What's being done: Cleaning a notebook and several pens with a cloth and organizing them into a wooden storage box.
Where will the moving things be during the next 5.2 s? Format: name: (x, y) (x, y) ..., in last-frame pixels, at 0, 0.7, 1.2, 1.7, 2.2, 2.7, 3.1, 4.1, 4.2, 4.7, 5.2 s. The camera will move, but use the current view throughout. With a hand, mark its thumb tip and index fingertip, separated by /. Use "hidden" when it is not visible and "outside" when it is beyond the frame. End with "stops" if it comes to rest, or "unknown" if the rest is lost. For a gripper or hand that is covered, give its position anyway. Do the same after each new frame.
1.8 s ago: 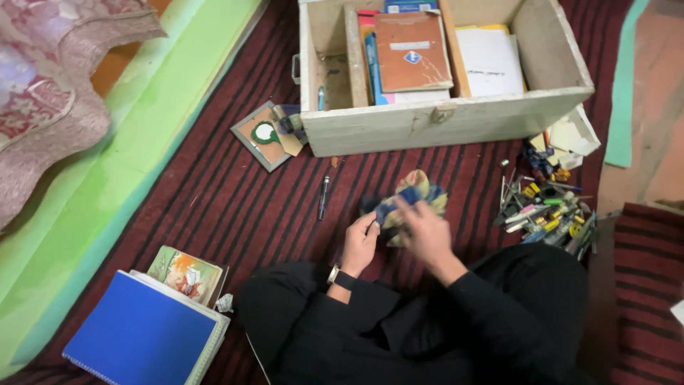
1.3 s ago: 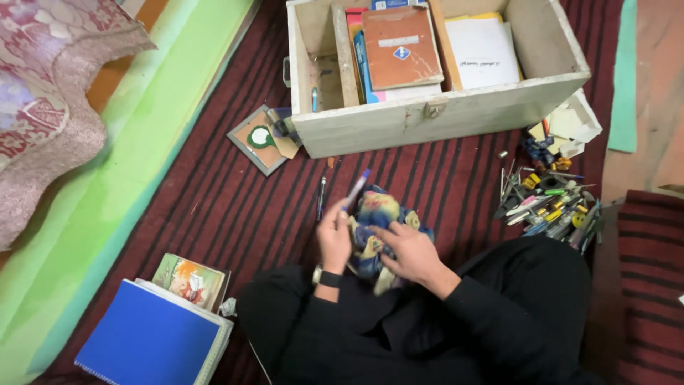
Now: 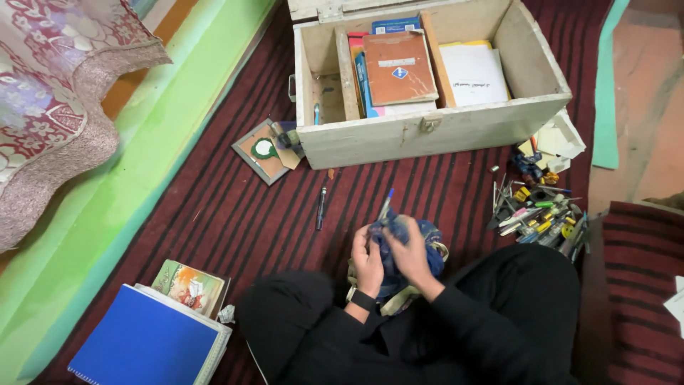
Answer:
clear ballpoint pen with blue cap: (383, 211) (385, 211) (380, 222) (384, 211) (377, 223) (385, 212) (366, 217) (353, 220) stops
left hand: (372, 236)/(375, 225) (364, 233)/(371, 227) (370, 232)/(376, 225) (364, 230)/(372, 225) (368, 231)/(373, 225) (365, 231)/(371, 224) (359, 232)/(360, 216) (390, 250)/(394, 241) (389, 250)/(394, 240) (388, 252)/(391, 245) (379, 248)/(383, 234)
right hand: (385, 227)/(395, 216) (388, 256)/(374, 232) (410, 225)/(399, 199) (388, 248)/(370, 226) (402, 230)/(389, 199) (389, 244)/(372, 219) (389, 242)/(388, 216) (352, 294)/(351, 264) (352, 294)/(351, 264) (352, 288)/(353, 261) (389, 240)/(386, 227)

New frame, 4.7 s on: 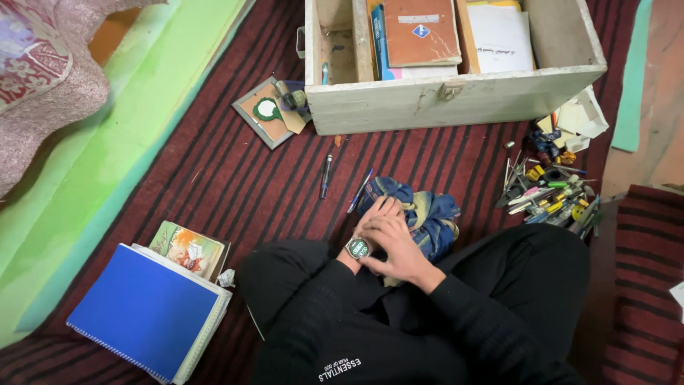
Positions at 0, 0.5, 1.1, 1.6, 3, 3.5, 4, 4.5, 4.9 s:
clear ballpoint pen with blue cap: (360, 191) (360, 191) (362, 191) (355, 185) (390, 201) (382, 209) (379, 202) (388, 189) (384, 209)
blue and beige checked cloth: (418, 220) (405, 228) (402, 233) (403, 239) (406, 224) (409, 230) (404, 238) (411, 220) (408, 229)
left hand: (394, 226)/(398, 219) (384, 222)/(389, 208) (357, 210)/(346, 199) (353, 206)/(345, 203) (374, 209)/(382, 220) (374, 207)/(377, 219) (381, 208)/(382, 191) (381, 212)/(377, 222) (382, 214)/(381, 226)
right hand: (357, 261)/(360, 234) (397, 214)/(394, 200) (388, 201)/(393, 180) (387, 217)/(384, 207) (412, 197)/(404, 176) (401, 214)/(391, 190) (394, 219)/(386, 204) (427, 200)/(424, 176) (402, 207)/(389, 189)

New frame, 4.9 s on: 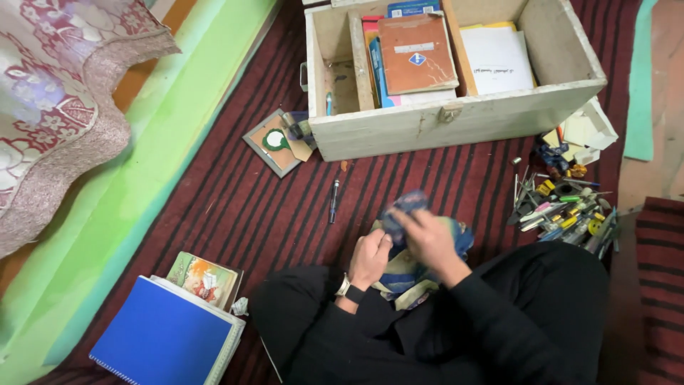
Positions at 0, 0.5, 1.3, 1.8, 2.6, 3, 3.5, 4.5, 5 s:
clear ballpoint pen with blue cap: (388, 230) (388, 229) (385, 233) (396, 223) (389, 232) (381, 231) (382, 205) (408, 213) (402, 228)
left hand: (387, 236)/(386, 248) (386, 236)/(388, 245) (383, 235)/(388, 226) (391, 234)/(392, 223) (390, 236)/(389, 238) (379, 233)/(379, 254) (365, 224)/(373, 241) (388, 239)/(398, 241) (393, 240)/(394, 248)
right hand: (406, 227)/(392, 210) (414, 226)/(403, 209) (401, 237)/(388, 221) (427, 211)/(418, 192) (409, 232)/(397, 216) (397, 246)/(385, 229) (409, 236)/(403, 222) (403, 214)/(403, 218) (423, 204)/(426, 205)

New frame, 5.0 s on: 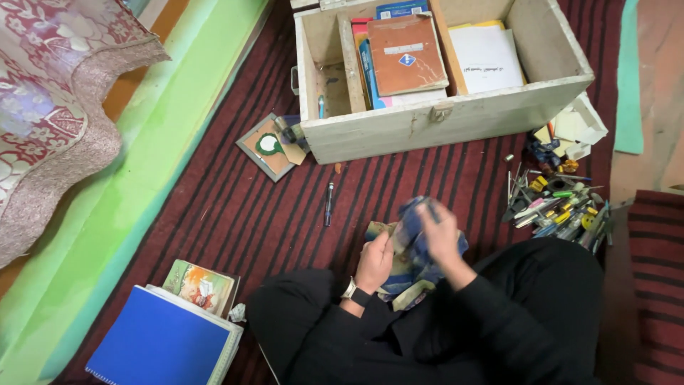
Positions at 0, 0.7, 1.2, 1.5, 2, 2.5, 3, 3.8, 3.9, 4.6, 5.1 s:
clear ballpoint pen with blue cap: (398, 228) (403, 219) (424, 199) (416, 203) (405, 201) (397, 227) (399, 224) (409, 210) stops
right hand: (417, 203)/(420, 205) (412, 207)/(412, 205) (420, 205)/(419, 208) (409, 212)/(411, 212) (396, 235)/(393, 216) (424, 216)/(408, 205) (420, 216)/(407, 202) (406, 233)/(390, 225) (407, 229)/(392, 218) (400, 239)/(384, 229) (406, 231)/(390, 224)

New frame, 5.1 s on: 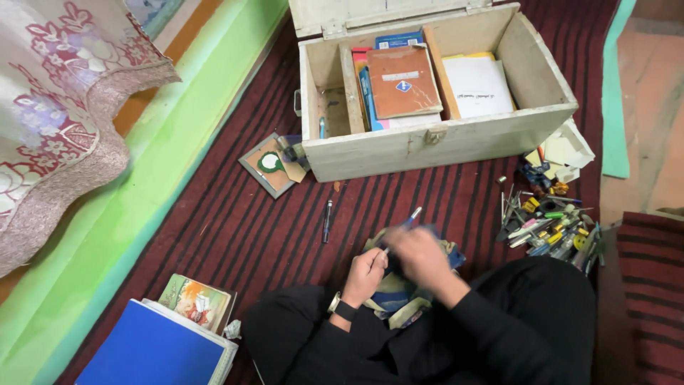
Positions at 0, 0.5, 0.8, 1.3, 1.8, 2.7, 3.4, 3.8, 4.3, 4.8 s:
clear ballpoint pen with blue cap: (402, 230) (398, 240) (399, 233) (397, 241) (389, 256) (399, 240) (393, 243) stops
left hand: (383, 254)/(386, 268) (385, 254)/(385, 270) (382, 254)/(384, 269) (385, 254)/(385, 270) (383, 249)/(391, 242) (392, 254)/(392, 248) (385, 250)/(391, 240) (378, 250)/(387, 242) stops
right hand: (402, 248)/(386, 241) (422, 230)/(409, 207) (412, 234)/(395, 219) (417, 231)/(402, 217) (387, 255)/(381, 240) (402, 243)/(404, 231) (411, 241)/(401, 214) (413, 248)/(398, 222) (403, 259)/(385, 234) (412, 245)/(402, 215)

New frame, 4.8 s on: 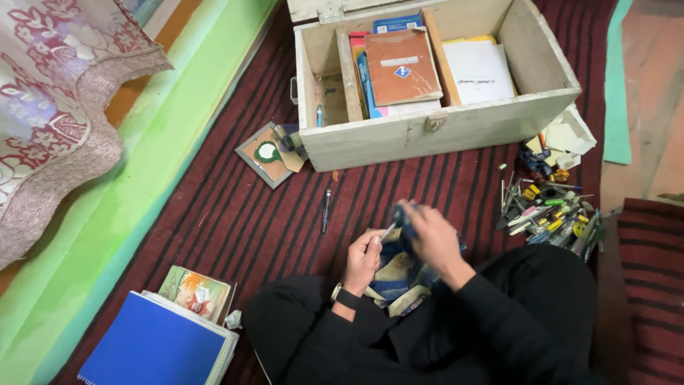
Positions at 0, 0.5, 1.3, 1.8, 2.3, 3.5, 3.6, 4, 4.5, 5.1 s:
clear ballpoint pen with blue cap: (390, 229) (392, 224) (390, 226) (391, 231) (399, 224) (404, 218) (402, 218) (393, 229) (403, 221) (380, 240)
right hand: (413, 234)/(403, 204) (399, 255)/(383, 230) (407, 245)/(394, 216) (409, 234)/(405, 208) (422, 225)/(423, 204) (402, 248)/(387, 221) (407, 251)/(391, 219) (408, 233)/(414, 209) (398, 257)/(391, 231) (390, 249)/(396, 242)

